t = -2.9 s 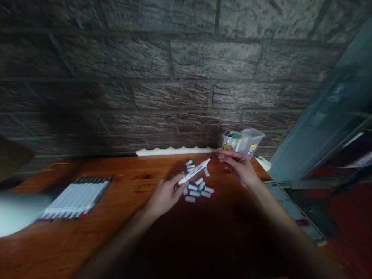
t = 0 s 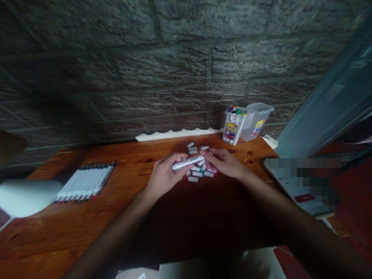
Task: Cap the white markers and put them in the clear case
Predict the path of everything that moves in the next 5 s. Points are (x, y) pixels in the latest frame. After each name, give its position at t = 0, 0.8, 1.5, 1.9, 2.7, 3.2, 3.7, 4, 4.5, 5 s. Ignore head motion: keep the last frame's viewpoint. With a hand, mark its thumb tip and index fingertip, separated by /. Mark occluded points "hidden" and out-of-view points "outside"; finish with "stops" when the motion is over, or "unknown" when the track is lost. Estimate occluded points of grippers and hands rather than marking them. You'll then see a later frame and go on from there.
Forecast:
white marker with yellowish cap end: (188, 162) (185, 158) (182, 160) (189, 152) (196, 154) (206, 152) (201, 157) (197, 155) (223, 137) (259, 81)
left hand: (192, 168)/(189, 158) (177, 152)/(177, 158) (167, 144)/(181, 151) (175, 150)/(182, 146) (185, 161)/(188, 160) (188, 164)/(191, 167) (201, 182)/(197, 191) (200, 180)/(194, 191) (196, 174)/(193, 184) (170, 156)/(175, 173)
right hand: (201, 153)/(207, 167) (204, 155)/(203, 161) (191, 180)/(186, 180) (192, 174)/(186, 171) (192, 176)/(190, 173) (196, 165)/(197, 164) (184, 181)/(183, 177) (185, 178)/(184, 179) (218, 132)/(209, 141) (255, 76)/(268, 53)

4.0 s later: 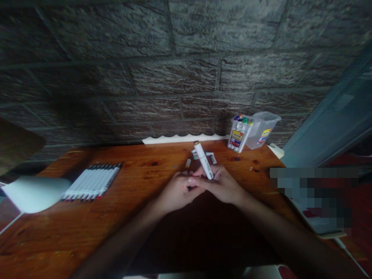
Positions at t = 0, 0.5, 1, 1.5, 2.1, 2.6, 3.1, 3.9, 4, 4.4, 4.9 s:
white marker with yellowish cap end: (204, 161) (230, 145) (267, 91) hidden hidden hidden hidden hidden hidden hidden hidden
white dual-tip marker with red nibs: (110, 180) (110, 180) (110, 180) (110, 180) hidden hidden (185, 152) (190, 156) (188, 154) (185, 152) (193, 161)
white marker cap with pink end: hidden hidden hidden hidden hidden hidden (209, 174) (212, 175) (212, 174) (212, 162) (216, 152)
left hand: (206, 186)/(199, 197) (201, 180)/(198, 190) (177, 160)/(181, 178) (179, 164)/(185, 164) (133, 167)/(129, 166) (111, 176)/(112, 176) (184, 156)/(187, 150) (191, 162)/(189, 154) (190, 160)/(186, 151) (189, 159)/(187, 152) (197, 170)/(196, 161)
right hand: (191, 184)/(190, 184) (226, 140)/(215, 147) (264, 87)/(277, 65) (249, 118)/(246, 115) (217, 150)/(219, 160) (219, 153)/(220, 164) (213, 179)/(214, 176) (213, 180)/(214, 179) (212, 179)/(214, 178) (214, 168)/(211, 166) (218, 156)/(216, 151)

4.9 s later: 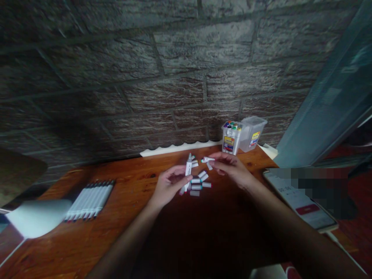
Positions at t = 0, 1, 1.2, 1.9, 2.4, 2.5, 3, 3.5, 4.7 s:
white dual-tip marker with red nibs: (188, 170) (184, 169) stops
left hand: (192, 178)/(190, 170) (182, 172)/(186, 166) (181, 172)/(185, 165) (179, 170)/(183, 163) (179, 170)/(183, 164) (179, 170)/(183, 164) stops

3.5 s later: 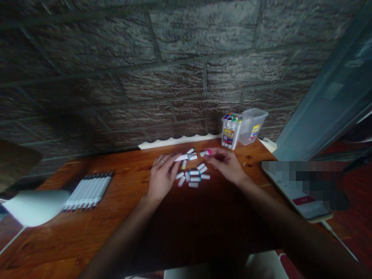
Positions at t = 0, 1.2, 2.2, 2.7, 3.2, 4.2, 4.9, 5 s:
white marker cap with pink end: (208, 153) (210, 154) (208, 155) (208, 154) (208, 153) (199, 167) (203, 164) (200, 162)
left hand: (180, 163)/(183, 156) (181, 164)/(184, 156) (179, 163)/(183, 156) (180, 164)/(184, 156) (181, 164)/(183, 157) (175, 159)/(176, 153) (177, 158)/(179, 154) (183, 164)/(186, 156)
right hand: (205, 158)/(204, 155) (207, 157)/(207, 151) (206, 157)/(207, 151) (208, 157)/(205, 152) (207, 157)/(206, 151) (199, 169)/(198, 165) (204, 166)/(203, 163) (203, 165)/(202, 159)

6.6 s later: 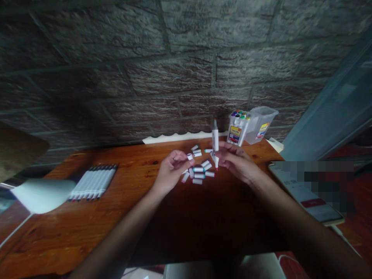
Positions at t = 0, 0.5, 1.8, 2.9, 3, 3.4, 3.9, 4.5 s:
white dual-tip marker with red nibs: (216, 144) (228, 148) (233, 147) (231, 147) stops
white marker cap with pink end: (190, 157) (196, 163) (196, 162) (190, 165) (189, 164) hidden hidden hidden
left hand: (195, 163)/(187, 160) (200, 169)/(198, 162) (200, 168)/(199, 161) (189, 164)/(188, 162) (189, 163)/(188, 162) (204, 182)/(207, 176) (201, 186)/(204, 185) (202, 178)/(205, 176)
right hand: (215, 155)/(212, 146) (217, 148)/(215, 151) (219, 149)/(217, 151) (220, 147)/(218, 150) (219, 147)/(219, 153) (220, 146)/(224, 156) stops

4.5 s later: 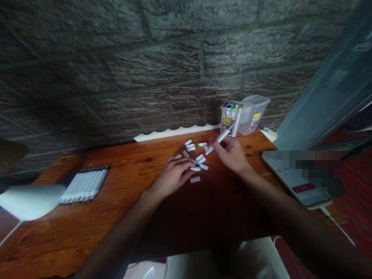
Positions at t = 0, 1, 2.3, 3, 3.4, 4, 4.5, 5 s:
white dual-tip marker with red nibs: (221, 137) (221, 136) (222, 141) (228, 135) (228, 145) (228, 134) (224, 138) (223, 137)
white marker cap: (195, 169) (184, 157) (188, 157) (190, 158) (190, 158) (175, 147) (183, 154) (184, 154)
left hand: (195, 171)/(198, 169) (190, 161)/(192, 158) (191, 163)/(194, 158) (191, 166)/(195, 160) (191, 165)/(195, 158) (180, 152)/(181, 147) (185, 159)/(184, 149) (186, 161)/(184, 153)
right hand: (210, 139)/(215, 148) (209, 136)/(212, 147) (207, 144)/(206, 145) (215, 137)/(212, 138) (207, 147)/(205, 150) (213, 136)/(211, 137) (210, 139)/(209, 140) (208, 139)/(208, 141)

